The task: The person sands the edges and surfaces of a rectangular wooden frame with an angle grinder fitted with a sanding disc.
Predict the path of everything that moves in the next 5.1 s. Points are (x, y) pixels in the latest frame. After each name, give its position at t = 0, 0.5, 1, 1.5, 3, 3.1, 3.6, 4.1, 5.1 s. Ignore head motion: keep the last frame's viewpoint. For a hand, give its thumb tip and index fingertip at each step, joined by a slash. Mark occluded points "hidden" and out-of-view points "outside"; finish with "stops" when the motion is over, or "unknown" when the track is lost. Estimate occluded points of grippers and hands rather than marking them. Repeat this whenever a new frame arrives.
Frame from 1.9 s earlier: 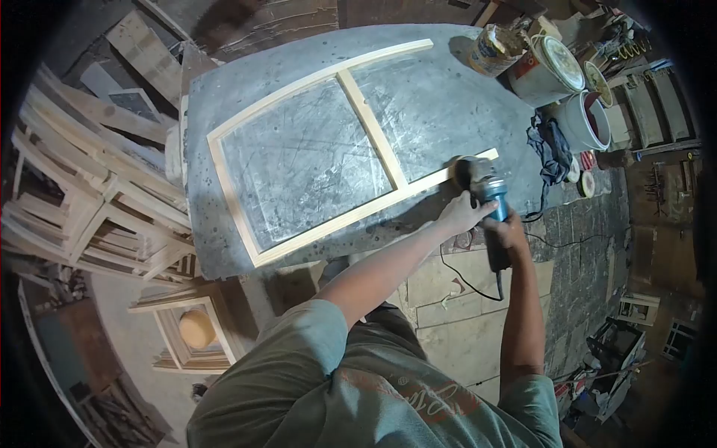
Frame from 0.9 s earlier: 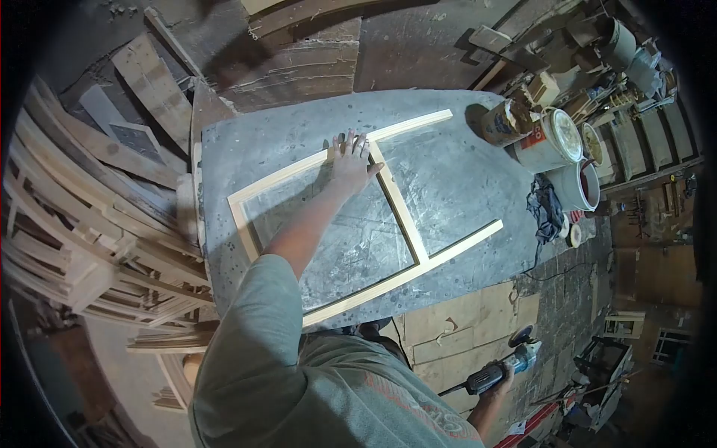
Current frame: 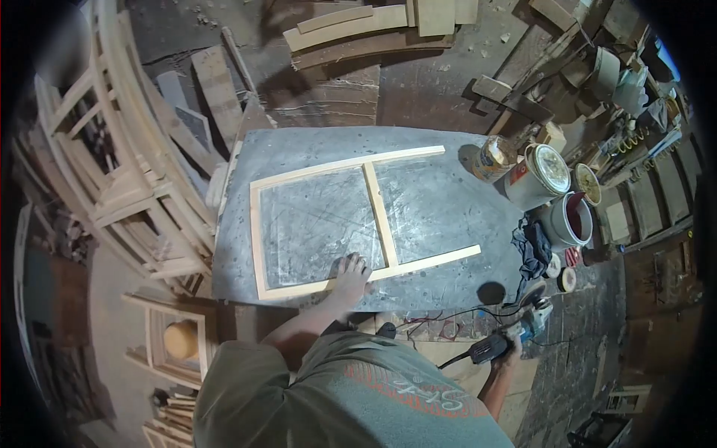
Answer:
light wooden frame with crossbar: (381, 215) (379, 234) (392, 230) (393, 232) (392, 231) (392, 233) (464, 227) (454, 237) (432, 237)
blue angle grinder with sanding disc: (527, 327) (526, 308) (442, 258) (477, 247) (487, 247) (502, 252) (452, 297) (402, 261) (350, 277)
left hand: (373, 285)/(368, 270) (366, 249)/(335, 228) (368, 223)/(329, 200) (369, 223)/(334, 207) (370, 221)/(329, 204) (370, 222)/(330, 201) (477, 213)/(439, 191) (314, 248)/(288, 212) (309, 242)/(286, 213)
right hand: (512, 335)/(510, 327) (516, 310)/(518, 304) (436, 276)/(450, 256) (468, 264)/(482, 250) (480, 265)/(491, 251) (491, 265)/(503, 254) (445, 321)/(456, 297) (398, 284)/(416, 260) (348, 302)/(370, 274)

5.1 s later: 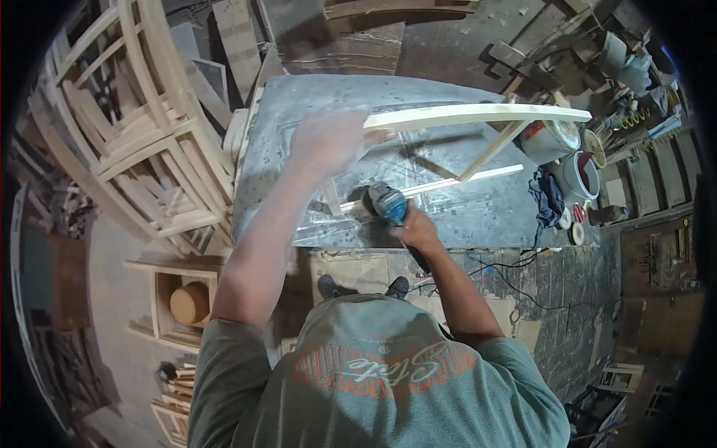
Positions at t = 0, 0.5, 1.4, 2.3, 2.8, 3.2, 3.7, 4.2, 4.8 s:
light wooden frame with crossbar: (493, 150) (501, 147) (480, 149) (482, 152) (482, 156) (525, 188) (540, 294) (450, 341) (423, 270)
blue angle grinder with sanding disc: (392, 207) (461, 192) (374, 212) (435, 196) (432, 269) (501, 307) hidden hidden (530, 300)
left hand: (397, 137)/(361, 118) (396, 135)/(359, 121) (396, 140)/(360, 125) (395, 142)/(361, 133) (399, 143)/(361, 137) (448, 163)/(406, 133) (506, 285)/(465, 254) (403, 347)/(371, 335) (379, 287)/(360, 273)
right hand: (392, 231)/(411, 205) (454, 211)/(467, 198) (376, 236)/(391, 211) (427, 215)/(440, 201) (423, 289)/(435, 268) (489, 322)/(494, 308) (489, 307)/(489, 293) (459, 308)/(457, 288) (520, 315)/(525, 298)

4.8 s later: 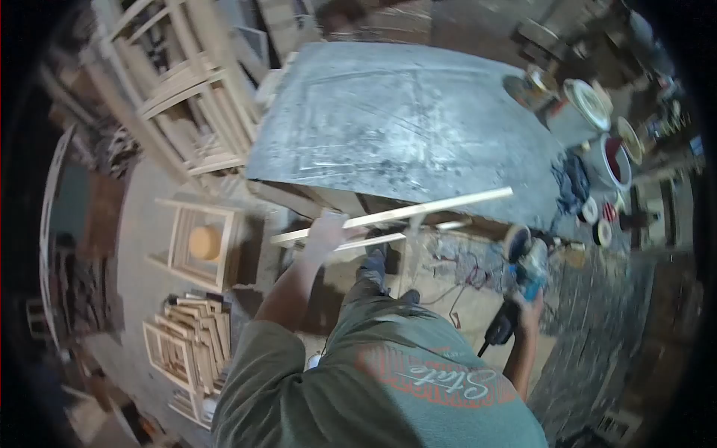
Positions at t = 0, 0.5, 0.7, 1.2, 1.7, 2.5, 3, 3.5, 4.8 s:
light wooden frame with crossbar: (413, 224) (387, 222) (399, 216) (420, 216) (419, 215) (426, 212) (415, 214) (398, 223) (391, 225)
blue angle grinder with sanding disc: (529, 282) (421, 224) (445, 216) (507, 203) (519, 198) (412, 223) (514, 205) (444, 212) (458, 215)
left hand: (361, 230)/(348, 216) (361, 225)/(342, 217) (360, 224)/(341, 219) (360, 229)/(345, 220) (360, 227)/(345, 220) (362, 227)/(345, 223) (357, 228)/(341, 223) (313, 240)/(307, 237) (312, 243)/(306, 239)
right hand: (513, 296)/(525, 280) (426, 251)/(438, 228) (447, 244)/(464, 217) (502, 223)/(514, 214) (511, 215)/(525, 204) (419, 247)/(432, 217) (508, 224)/(516, 210) (447, 234)/(460, 213) (454, 238)/(469, 214)

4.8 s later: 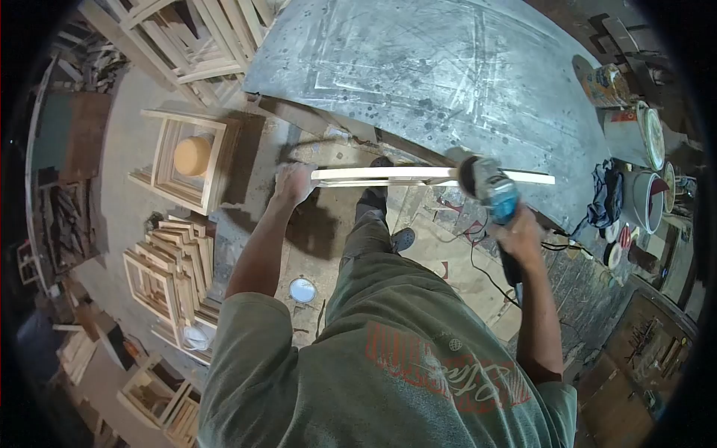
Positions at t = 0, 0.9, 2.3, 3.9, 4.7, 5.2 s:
light wooden frame with crossbar: (414, 177) (430, 197) (560, 11) (476, 12) (493, 9) (525, 14)
blue angle grinder with sanding disc: (500, 198) (591, 274) (585, 295) (434, 117) (632, 105) (473, 88)
left hand: (317, 181)/(311, 174) (287, 197)/(278, 188) (304, 10)/outside (356, 60)/(347, 54) (348, 49)/(333, 56) (347, 50)/(343, 52)
right hand: (490, 225)/(511, 200) (582, 279)/(589, 271) (559, 303)/(580, 280) (434, 213)/(481, 72) (615, 148)/(623, 95) (492, 184)/(521, 58)

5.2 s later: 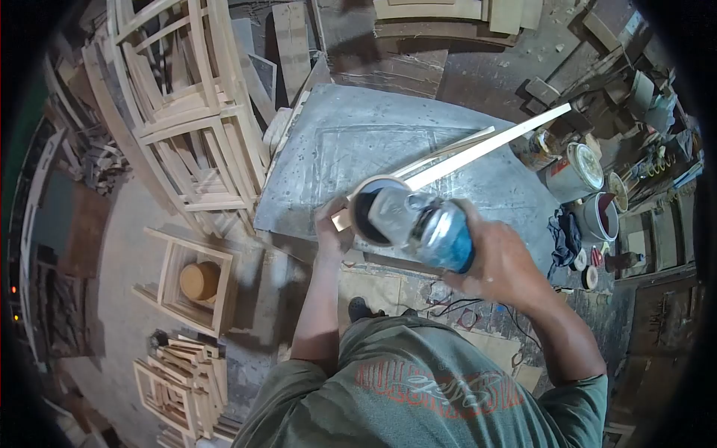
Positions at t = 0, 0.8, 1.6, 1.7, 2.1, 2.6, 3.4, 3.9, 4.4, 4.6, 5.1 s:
light wooden frame with crossbar: (462, 153) (450, 153) (449, 101) (457, 105) (478, 131) (443, 167) (474, 202) (488, 223) (479, 218) (477, 214) (476, 212)
blue angle grinder with sanding disc: (439, 233) (540, 171) (551, 310) (548, 315) (549, 329) (540, 337) (526, 303) (501, 251) (489, 240) (518, 239) (496, 235)
left hand: (356, 206)/(354, 207) (352, 199)/(347, 205) (356, 83)/(346, 60) (360, 81)/(349, 63) (377, 82)/(359, 72) (419, 241)/(405, 219) (392, 183)/(357, 165) (382, 220)/(382, 197) (387, 215)/(356, 190) (386, 204)/(352, 186) (389, 200)/(352, 184)
right hand: (456, 274)/(459, 207) (536, 206)/(539, 167) (538, 323)/(548, 308) (534, 331)/(544, 316) (535, 342)/(545, 328) (525, 348)/(534, 337) (513, 316)/(522, 301) (491, 269)/(501, 255) (485, 261)/(500, 245) (512, 257)/(525, 246) (491, 256)/(504, 245)

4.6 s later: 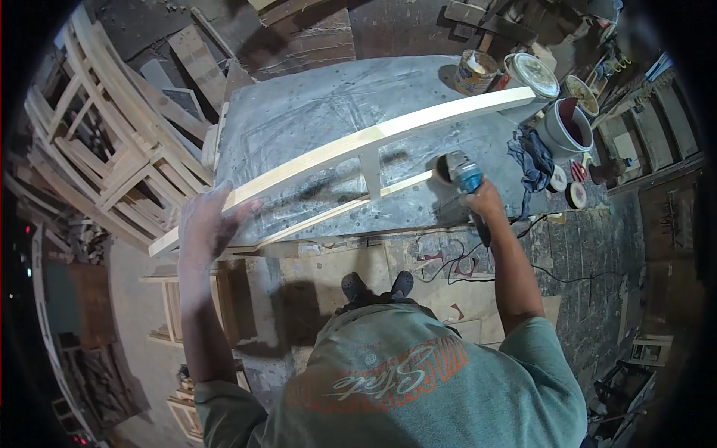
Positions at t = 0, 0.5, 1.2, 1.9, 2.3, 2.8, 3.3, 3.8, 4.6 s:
light wooden frame with crossbar: (371, 174) (369, 171) (369, 171) (371, 166) (370, 170) (436, 142) (419, 145) (425, 137) (403, 151)
blue angle grinder with sanding disc: (467, 177) (438, 180) (411, 194) (471, 174) (435, 205) (418, 209) (358, 213) (433, 182) (351, 215)
left hand: (257, 203)/(229, 197) (257, 198)/(229, 194) (256, 198)/(229, 193) (257, 195)/(227, 190) (254, 191)/(232, 185) (374, 131)/(340, 117) (323, 159)/(305, 144) (323, 155)/(302, 147) (325, 159)/(308, 151)
right hand: (464, 199)/(479, 182) (438, 205)/(453, 187) (412, 220)/(431, 191) (466, 194)/(479, 181) (436, 230)/(448, 208) (417, 234)/(433, 205) (368, 235)/(379, 207) (427, 204)/(445, 183) (359, 239)/(370, 208)

